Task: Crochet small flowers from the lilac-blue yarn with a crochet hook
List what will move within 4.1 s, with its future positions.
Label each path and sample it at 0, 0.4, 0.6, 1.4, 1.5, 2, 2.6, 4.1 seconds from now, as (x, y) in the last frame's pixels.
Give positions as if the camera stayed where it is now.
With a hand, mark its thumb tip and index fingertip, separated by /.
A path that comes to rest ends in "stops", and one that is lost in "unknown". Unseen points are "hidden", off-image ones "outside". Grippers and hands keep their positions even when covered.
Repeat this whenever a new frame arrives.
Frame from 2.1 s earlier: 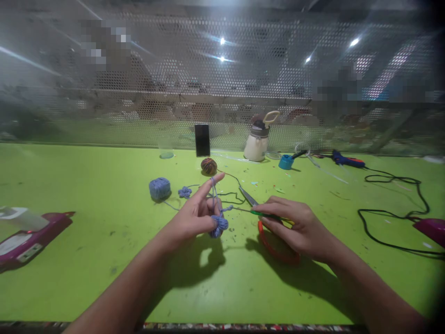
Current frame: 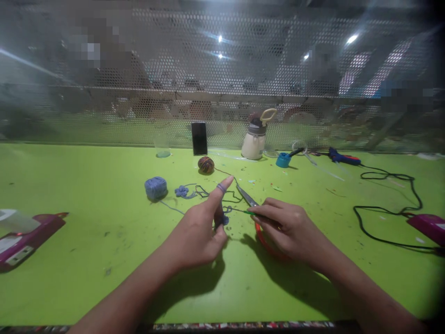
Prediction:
green-handled crochet hook: (252, 213) (242, 210) (247, 222) (253, 213) (249, 213) (250, 210) (243, 216) (248, 215)
lilac-blue crochet flower in progress: (222, 220) (239, 233) (236, 243) (240, 232) (237, 232) (238, 223) (235, 232) (231, 226)
left hand: (220, 226)/(230, 176) (241, 232)/(220, 178) (242, 244)/(223, 184) (217, 201)/(209, 224) (215, 195)/(219, 214) (241, 221)/(230, 188) (241, 231)/(216, 181) (234, 223)/(222, 182)
right hand: (257, 217)/(247, 214) (241, 218)/(240, 214) (234, 233)/(238, 232) (242, 223)/(248, 226) (240, 224)/(246, 225) (239, 217)/(245, 221) (244, 222)/(231, 211) (248, 221)/(238, 209)

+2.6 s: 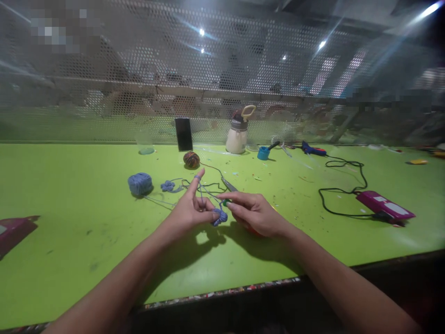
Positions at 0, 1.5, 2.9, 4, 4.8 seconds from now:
green-handled crochet hook: (226, 202) (230, 201) (237, 208) (239, 210) (233, 207)
left hand: (224, 214)/(201, 173) (218, 207)/(207, 174) (218, 212)/(206, 173) (220, 211)/(210, 175) (224, 210)/(212, 175)
right hand: (226, 207)/(215, 199) (230, 205)/(221, 196) (237, 211)/(224, 206) (242, 214)/(226, 209) (228, 212)/(218, 205)

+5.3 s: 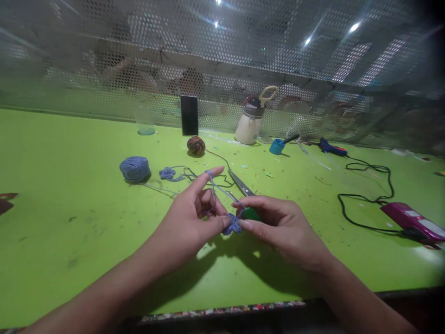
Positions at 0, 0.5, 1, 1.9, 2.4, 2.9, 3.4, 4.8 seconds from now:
left hand: (236, 216)/(219, 168) (236, 217)/(225, 174) (238, 220)/(229, 176) (238, 216)/(227, 179) (236, 214)/(224, 177) (237, 216)/(222, 181) (236, 215)/(222, 183) (238, 217)/(226, 183)
right hand: (239, 225)/(234, 205) (241, 230)/(238, 206) (240, 230)/(234, 205) (239, 229)/(233, 207) (237, 228)/(228, 194) (239, 227)/(228, 190) (239, 224)/(227, 192) (242, 230)/(229, 195)

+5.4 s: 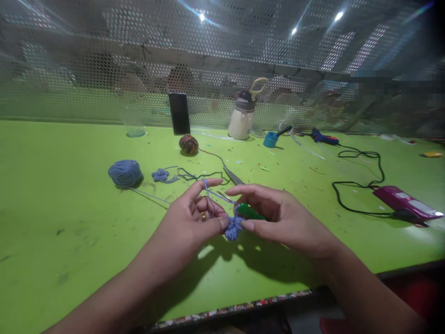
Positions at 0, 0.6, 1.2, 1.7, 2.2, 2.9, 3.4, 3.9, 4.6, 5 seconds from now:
green-handled crochet hook: (245, 211) (248, 215) (254, 216) (253, 225) (250, 225) (228, 205) (237, 207) (236, 216) (241, 213) (239, 212)
lilac-blue crochet flower in progress: (233, 228) (235, 231) (237, 234) (235, 237) (234, 236) (221, 203) (223, 218) (219, 220) (218, 212) (219, 217)
left hand: (236, 216)/(222, 181) (239, 224)/(206, 172) (238, 229)/(210, 172) (242, 223)/(224, 178) (240, 223)/(223, 177) (222, 198)/(186, 152) (229, 208)/(194, 161) (225, 211)/(212, 170) (225, 201)/(223, 178) (229, 214)/(227, 182)
right hand: (239, 227)/(225, 195) (253, 221)/(233, 214) (267, 220)/(240, 216) (278, 227)/(239, 232) (283, 228)/(237, 228) (226, 208)/(216, 198) (256, 216)/(224, 204) (264, 227)/(225, 215) (239, 215)/(223, 204) (237, 214)/(222, 201)

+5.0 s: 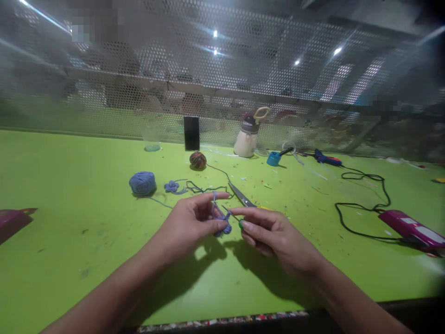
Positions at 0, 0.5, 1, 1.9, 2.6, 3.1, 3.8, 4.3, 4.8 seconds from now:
green-handled crochet hook: (241, 224) (237, 221) (238, 224) (239, 226) (239, 222) (245, 222) (253, 225) stops
left hand: (232, 223)/(231, 195) (230, 224)/(230, 196) (228, 222)/(232, 202) (229, 221)/(231, 197) (229, 212)/(226, 191) (233, 221)/(232, 195) (232, 221)/(229, 203) stops
right hand: (239, 224)/(226, 213) (238, 224)/(221, 212) (234, 226)/(222, 211) (237, 227)/(224, 214) (239, 222)/(228, 208) (247, 227)/(235, 216) (261, 232)/(243, 222) stops

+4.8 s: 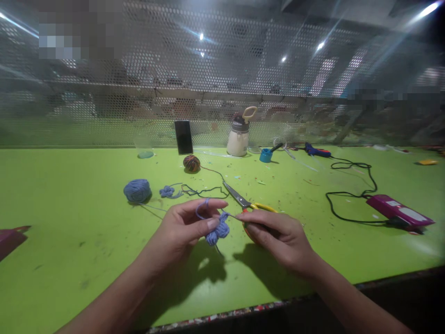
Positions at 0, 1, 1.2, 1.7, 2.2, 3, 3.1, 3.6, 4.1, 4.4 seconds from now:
green-handled crochet hook: (245, 223) (235, 225) (233, 222) (239, 217) (251, 231) (251, 230) (238, 225) (244, 230) (252, 238) (249, 236)
lilac-blue crochet flower in progress: (218, 231) (222, 230) (224, 221) (223, 229) (224, 235) (227, 222) (226, 219) (223, 233) (223, 236) (227, 237)
left hand: (225, 221)/(223, 204) (219, 226)/(224, 181) (218, 224)/(226, 187) (226, 217)/(210, 181) (227, 222)/(220, 189) (224, 224)/(225, 186) (224, 224)/(225, 187) (227, 221)/(211, 183) (227, 222)/(225, 194) (232, 226)/(233, 201)
right hand: (250, 227)/(236, 221) (232, 224)/(222, 215) (232, 217)/(222, 202) (238, 224)/(227, 211) (252, 238)/(231, 229) (246, 232)/(226, 220) (236, 229)/(225, 217) (247, 238)/(225, 224) (252, 245)/(229, 231) (248, 240)/(230, 224)

